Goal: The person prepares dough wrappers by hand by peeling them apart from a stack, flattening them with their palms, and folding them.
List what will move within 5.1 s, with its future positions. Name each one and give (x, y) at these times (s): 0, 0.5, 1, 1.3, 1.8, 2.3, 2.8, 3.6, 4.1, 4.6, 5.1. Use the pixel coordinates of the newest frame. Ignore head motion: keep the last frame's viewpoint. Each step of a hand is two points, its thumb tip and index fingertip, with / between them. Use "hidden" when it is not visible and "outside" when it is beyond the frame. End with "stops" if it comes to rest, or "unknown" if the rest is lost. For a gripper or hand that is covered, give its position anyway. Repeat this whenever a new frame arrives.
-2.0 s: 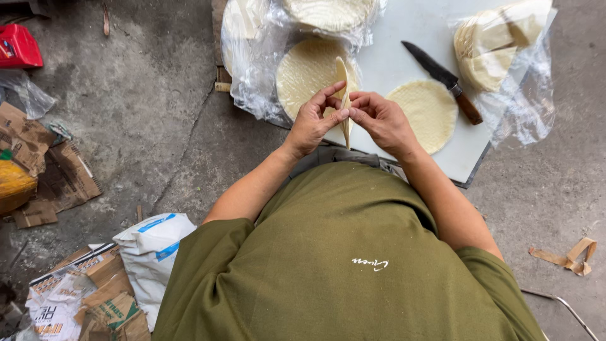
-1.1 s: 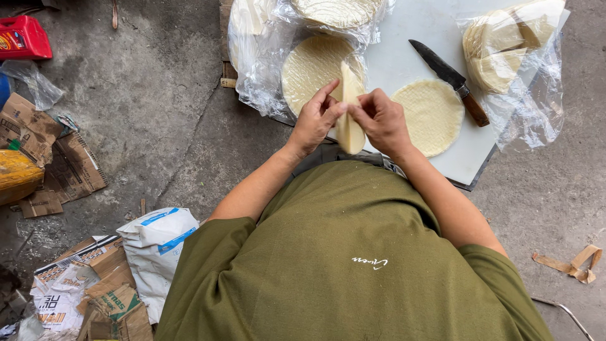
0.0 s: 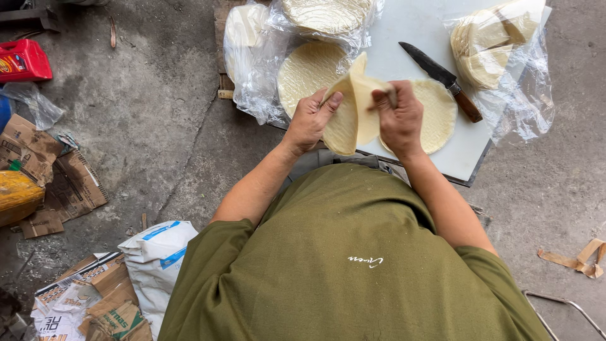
thin stack of round dough wrappers: (341, 116) (346, 117) (343, 111) (341, 109) (337, 105) (335, 105) (335, 103) (335, 106) (336, 105) (344, 105) (350, 99)
round dough wrapper: (367, 99) (365, 97) (383, 114) (400, 114) (415, 111) (415, 112) (415, 110) (423, 109) stops
left hand: (340, 94)/(350, 102) (350, 102)/(356, 101) (328, 92)/(336, 92) (324, 88)/(329, 94) (316, 85)/(321, 87) (315, 85)/(318, 88) (316, 89)/(315, 81) (315, 93)/(316, 86) (316, 92)/(316, 84) (314, 85)/(324, 86) (331, 97)/(337, 96)
right hand: (374, 93)/(379, 93) (354, 101)/(364, 98) (396, 92)/(399, 95) (420, 88)/(424, 93) (438, 95)/(441, 101) (435, 100)/(445, 109) (440, 105)/(443, 110) (398, 130)/(391, 118) (392, 133)/(392, 118) (372, 127)/(375, 122) (344, 107)/(347, 102)

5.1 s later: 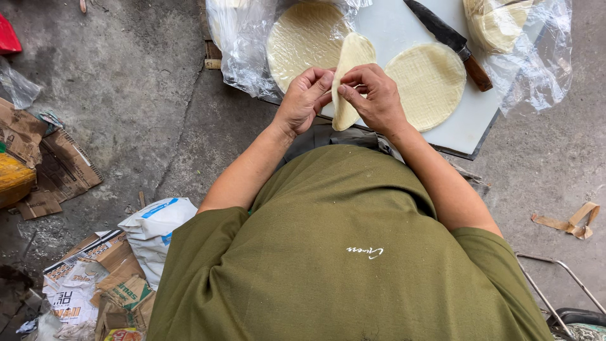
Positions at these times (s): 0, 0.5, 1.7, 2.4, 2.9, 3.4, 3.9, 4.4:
thin stack of round dough wrappers: (348, 78) (355, 72) (354, 66) (336, 94) (336, 86) (320, 76) (325, 70) (339, 68)
round dough wrapper: hidden hidden hidden (365, 86) (352, 66) (364, 74) (392, 73) (420, 77)
left hand: (326, 75)/(334, 74) (346, 84)/(346, 53) (346, 83)/(345, 66) (323, 82)/(330, 64) (336, 65)/(336, 57) (306, 54)/(311, 55) (301, 50)/(300, 51) (310, 49)/(304, 52)
right hand: (341, 87)/(345, 81) (356, 75)/(354, 69) (356, 85)/(354, 74) (372, 59)/(374, 56) (339, 62)/(349, 52) (379, 45)/(378, 50) (423, 48)/(420, 53) (467, 58)/(463, 61)

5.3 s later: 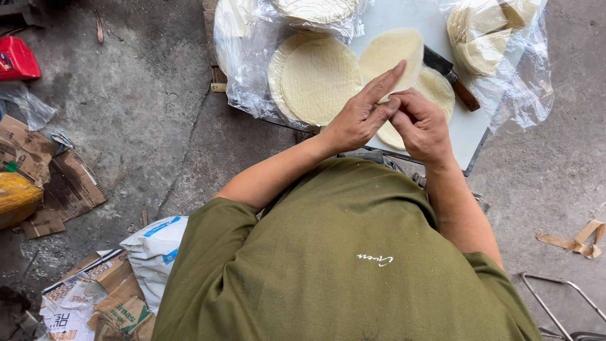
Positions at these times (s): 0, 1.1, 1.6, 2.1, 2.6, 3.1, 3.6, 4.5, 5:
round dough wrapper: (392, 66) (396, 92) (384, 94) (378, 101) (379, 99) (362, 102) (358, 105) (353, 100) (357, 82)
left hand: (397, 105)/(404, 64) (388, 112)/(395, 92) (378, 111)/(372, 111) (368, 103)/(363, 108) (363, 97)/(365, 107) (363, 104)/(359, 104) (354, 103)/(355, 101) (354, 94)/(354, 85) (361, 98)/(359, 101)
right hand: (388, 111)/(386, 108) (389, 106)/(389, 105) (380, 114)/(386, 112) (378, 116)/(377, 119) (380, 105)/(387, 110) (370, 114)/(381, 115) (363, 114)/(371, 113) (355, 107)/(358, 103) (367, 101)/(370, 89)

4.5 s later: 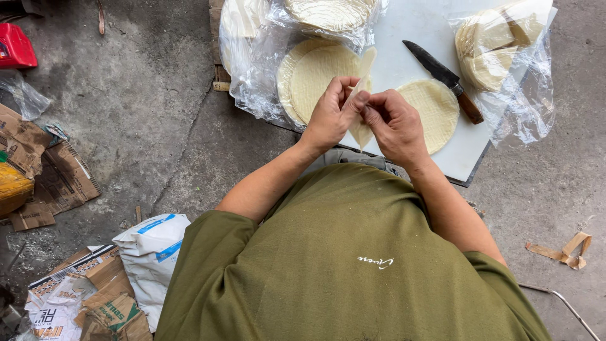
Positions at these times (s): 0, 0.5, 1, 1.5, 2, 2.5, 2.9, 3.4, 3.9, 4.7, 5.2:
round dough wrapper: (361, 102) (366, 85) (366, 100) (368, 81) (389, 92) (401, 100) (404, 115) (409, 104) (504, 118) (417, 115) (412, 116)
round dough wrapper: hidden hidden hidden hidden (368, 95) (368, 97) (351, 106) (331, 89) (321, 89) stops
left hand: (363, 96)/(362, 88) (370, 102)/(367, 104) (366, 99)/(360, 84) (372, 104)/(370, 98) (364, 85)/(374, 86) (353, 79)/(363, 86) (325, 68)/(333, 73) (299, 58)/(303, 67) (299, 71)/(292, 74) stops
right hand: (364, 110)/(366, 106) (376, 104)/(379, 93) (368, 107)/(372, 104) (377, 102)/(380, 92) (392, 103)/(390, 101) (428, 84)/(421, 89) (444, 87)/(439, 90) (456, 97)/(450, 100) (500, 122)/(494, 124) (381, 128)/(385, 118) (426, 122)/(436, 120)

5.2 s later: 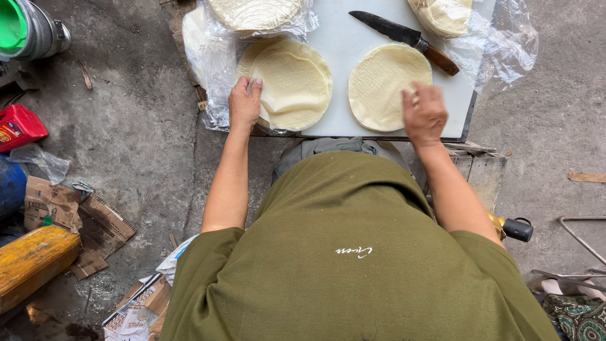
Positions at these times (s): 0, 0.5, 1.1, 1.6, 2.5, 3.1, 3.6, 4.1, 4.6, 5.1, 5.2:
knife with wooden handle: (407, 38) (407, 38) (408, 23) (400, 23) stops
round dough wrapper: (292, 88) (290, 87) (290, 90) (313, 108) (390, 91) (385, 91) stops
left hand: (260, 78)/(257, 83) (258, 78)/(255, 83) (260, 79)/(254, 81) (309, 113)/(316, 105) (358, 74)/(353, 77) (371, 112)/(380, 88) (370, 113)/(380, 89) (371, 115)/(378, 86) (378, 122)/(378, 79) (370, 120)/(372, 82) (345, 109)/(335, 81)
right hand: (404, 89)/(414, 84) (423, 85)/(428, 86) (434, 57)/(442, 46) (337, 105)/(341, 58) (416, 73)/(421, 74) (395, 66)/(402, 43) (395, 57)/(393, 56) (377, 75)/(388, 52) (378, 99)/(393, 67) (380, 101)/(391, 76) (371, 97)/(377, 81)

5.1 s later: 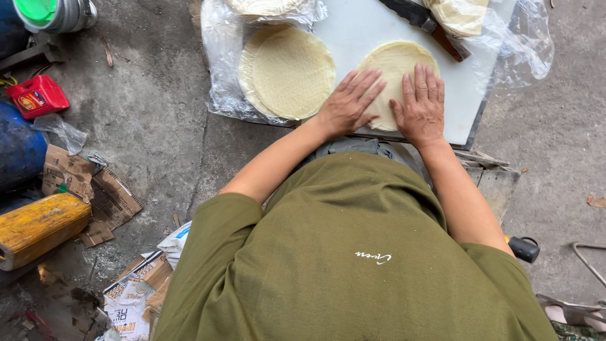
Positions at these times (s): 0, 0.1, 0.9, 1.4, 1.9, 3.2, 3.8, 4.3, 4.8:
thin stack of round dough wrappers: (293, 75) (293, 75) (291, 70) (294, 70) (295, 67) (286, 77) (305, 88) (307, 88) (318, 102)
left hand: (381, 118)/(385, 79) (357, 105)/(347, 75) (317, 86)/(317, 83) (316, 83)/(319, 84) (313, 74)/(313, 78) (294, 79)/(292, 78) (286, 75)/(293, 76) (278, 78)/(273, 55) (285, 79)/(290, 67)
right hand: (393, 99)/(407, 74) (384, 94)/(392, 77) (326, 87)/(325, 85) (314, 93)/(322, 86) (322, 83)/(325, 79) (293, 80)/(299, 79) (296, 68)/(300, 71) (298, 72)/(301, 77) (302, 82)/(298, 77)

